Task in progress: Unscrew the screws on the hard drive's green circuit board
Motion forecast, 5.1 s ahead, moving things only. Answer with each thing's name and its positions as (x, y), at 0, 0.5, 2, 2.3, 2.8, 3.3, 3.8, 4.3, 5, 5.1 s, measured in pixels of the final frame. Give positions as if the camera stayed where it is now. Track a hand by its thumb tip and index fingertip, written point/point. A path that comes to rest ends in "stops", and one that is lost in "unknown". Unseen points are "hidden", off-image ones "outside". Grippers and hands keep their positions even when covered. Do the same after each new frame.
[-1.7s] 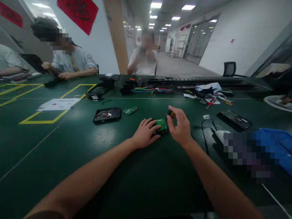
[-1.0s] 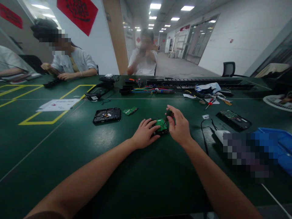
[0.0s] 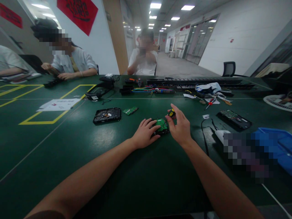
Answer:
right hand: (168, 116)/(170, 104) (168, 116)/(172, 106) (169, 117)/(172, 106) (169, 117)/(172, 105) (170, 115)/(173, 102) (170, 114)/(174, 101) (164, 117)/(167, 107) stops

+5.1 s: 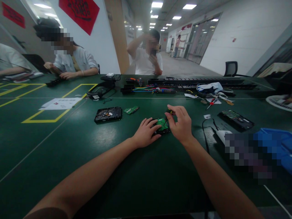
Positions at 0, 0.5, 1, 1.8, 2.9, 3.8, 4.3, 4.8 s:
right hand: (169, 112)/(168, 106) (169, 113)/(169, 107) (168, 113)/(168, 106) (169, 112)/(168, 104) (170, 110)/(166, 109) (166, 112)/(170, 111) (162, 111)/(167, 110) (166, 113)/(169, 112)

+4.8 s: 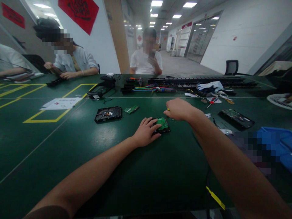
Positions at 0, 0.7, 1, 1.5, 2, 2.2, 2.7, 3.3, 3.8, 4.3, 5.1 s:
right hand: (165, 112)/(168, 111) (165, 111)/(167, 108) (166, 116)/(163, 115) (167, 115)/(162, 114) (164, 111)/(169, 112) (167, 116)/(167, 114) (164, 115)/(167, 113) (168, 115)/(164, 114) (167, 115)/(165, 114) (166, 113)/(169, 111) (165, 109)/(168, 109)

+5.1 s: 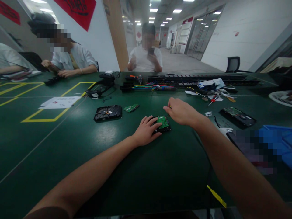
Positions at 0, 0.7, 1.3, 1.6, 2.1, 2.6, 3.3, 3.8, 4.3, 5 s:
right hand: (165, 107)/(168, 107) (166, 110)/(167, 110) (166, 110)/(167, 102) (169, 111)/(169, 100) (170, 113)/(172, 100) (170, 112)/(170, 102) (171, 112)/(173, 100) (169, 112)/(173, 102) stops

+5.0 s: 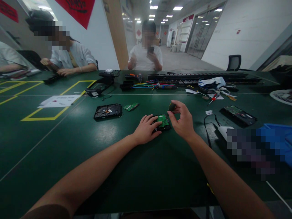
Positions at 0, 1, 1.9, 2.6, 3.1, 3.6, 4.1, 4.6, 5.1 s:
black and yellow screwdriver: (172, 108) (173, 108) (174, 107) (172, 108) (174, 107) (188, 111) (180, 119) (179, 120) (173, 122)
right hand: (170, 112)/(172, 101) (172, 112)/(173, 99) (172, 111)/(172, 101) (171, 113)/(172, 100) (172, 111)/(176, 99) (185, 110)/(186, 104) (176, 119)/(176, 119) (177, 120)/(178, 121) (169, 124)/(168, 125)

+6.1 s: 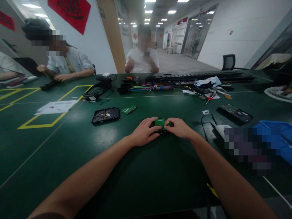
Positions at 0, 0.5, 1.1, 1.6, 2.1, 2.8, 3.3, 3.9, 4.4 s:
black and yellow screwdriver: (170, 124) (170, 124) (172, 123) (179, 109) (177, 109) (176, 109) stops
left hand: (158, 135)/(161, 128) (158, 134)/(162, 127) (158, 135)/(159, 122) stops
right hand: (166, 126)/(165, 127) (166, 126)/(165, 127) (166, 125)/(166, 126) (174, 110)/(176, 104) (175, 113)/(174, 103) (172, 113)/(176, 101) stops

